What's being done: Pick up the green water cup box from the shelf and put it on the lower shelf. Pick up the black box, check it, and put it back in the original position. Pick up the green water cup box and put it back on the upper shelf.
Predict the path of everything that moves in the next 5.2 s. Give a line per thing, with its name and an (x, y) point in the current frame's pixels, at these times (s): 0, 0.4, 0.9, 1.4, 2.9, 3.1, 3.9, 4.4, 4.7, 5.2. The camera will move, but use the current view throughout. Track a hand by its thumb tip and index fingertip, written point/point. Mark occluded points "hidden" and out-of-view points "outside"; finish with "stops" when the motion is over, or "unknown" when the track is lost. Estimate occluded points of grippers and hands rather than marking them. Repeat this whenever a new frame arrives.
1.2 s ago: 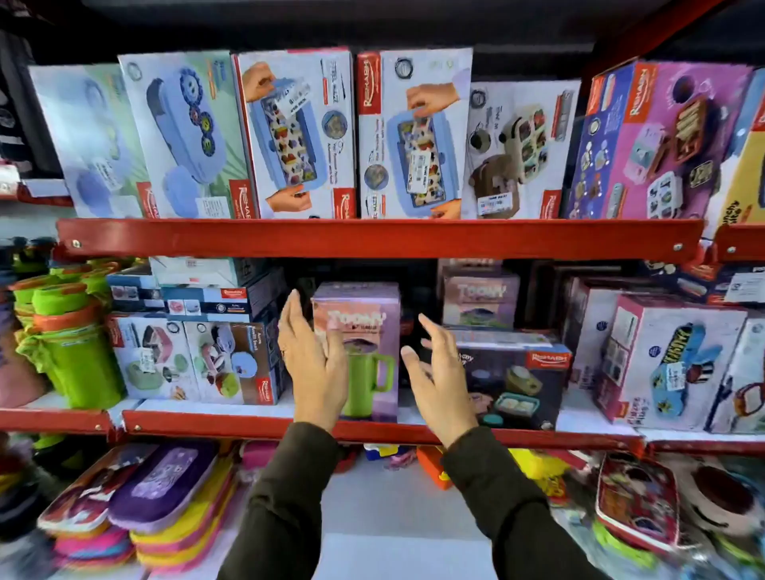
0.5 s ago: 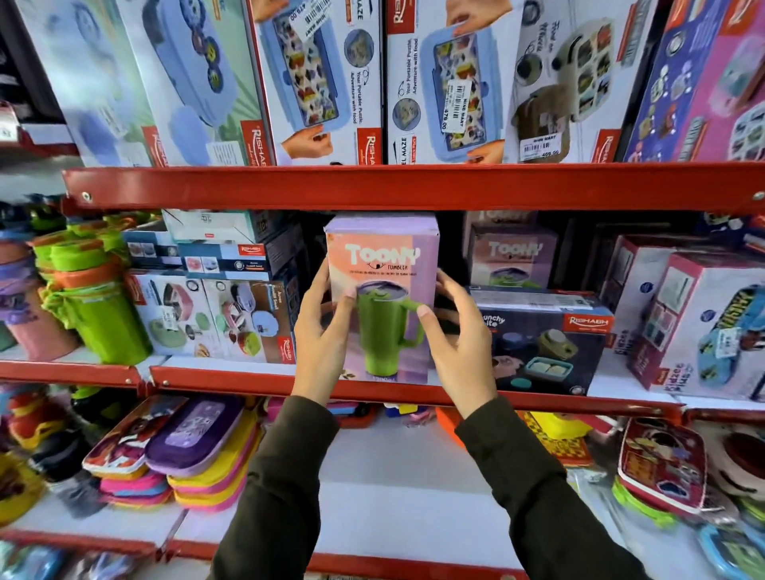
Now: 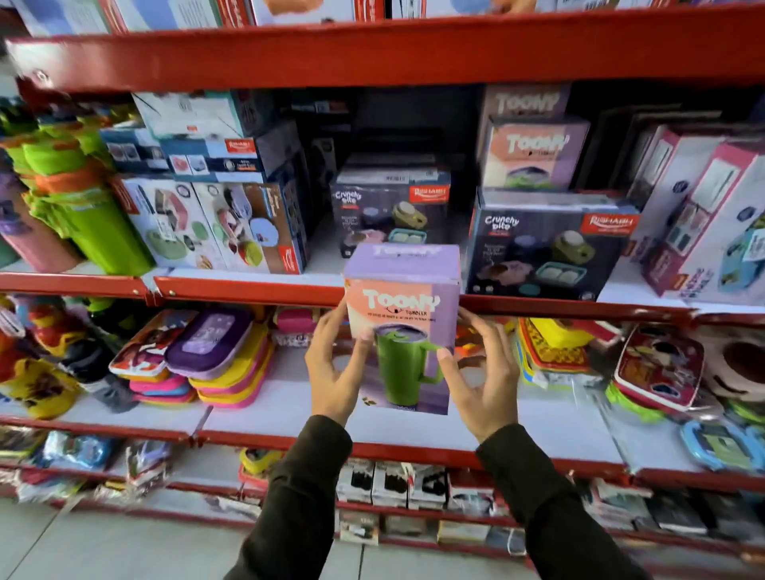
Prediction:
purple Toony green tumbler box: (403, 329) (422, 377) (433, 382) (434, 386) (434, 386) (434, 386) (434, 386) (432, 385) (441, 386) (474, 333)
black Crunchy Bite lunch box carton: (546, 248) (546, 248) (546, 248) (546, 248) (447, 256) (410, 234) (383, 239) stops
left hand: (368, 330)/(352, 296) (398, 389)/(384, 362) (407, 401)/(394, 371) (437, 279)/(429, 250) (378, 269)/(364, 239) (343, 255)/(332, 220) (319, 265)/(305, 232) (400, 410)/(388, 368) (407, 401)/(398, 369) (427, 331)/(413, 291)
right hand: (445, 347)/(462, 314) (453, 404)/(463, 377) (463, 410)/(467, 381) (572, 295)/(588, 268) (511, 281)/(531, 252) (469, 260)/(485, 235) (447, 265)/(466, 246) (459, 417)/(469, 378) (463, 414)/(475, 383) (518, 343)/(538, 318)

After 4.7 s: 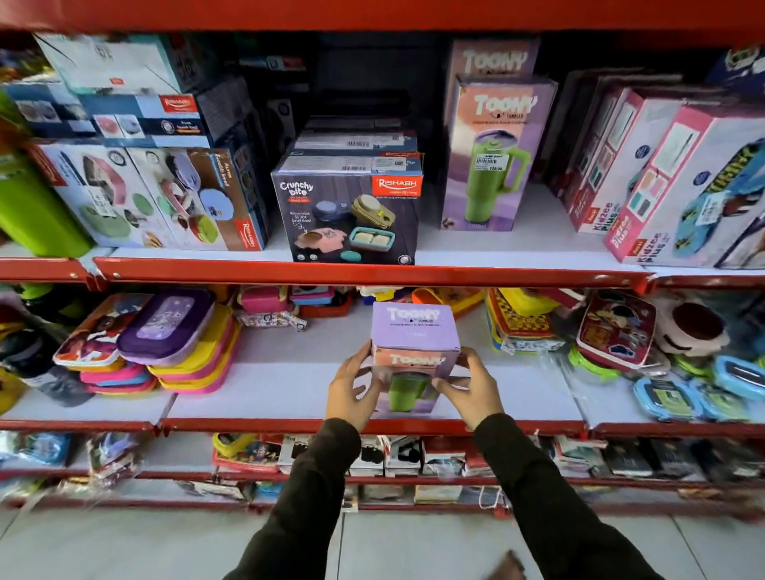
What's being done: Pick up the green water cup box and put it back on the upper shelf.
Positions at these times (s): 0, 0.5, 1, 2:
purple Toony green tumbler box: (412, 359) (444, 305) (468, 243) (518, 178)
left hand: (379, 375)/(369, 344) (395, 305)/(381, 263) (410, 235)/(394, 188) (469, 196)/(460, 146)
right hand: (435, 385)/(446, 354) (487, 313)/(506, 287) (517, 248)/(546, 210) (551, 203)/(567, 176)

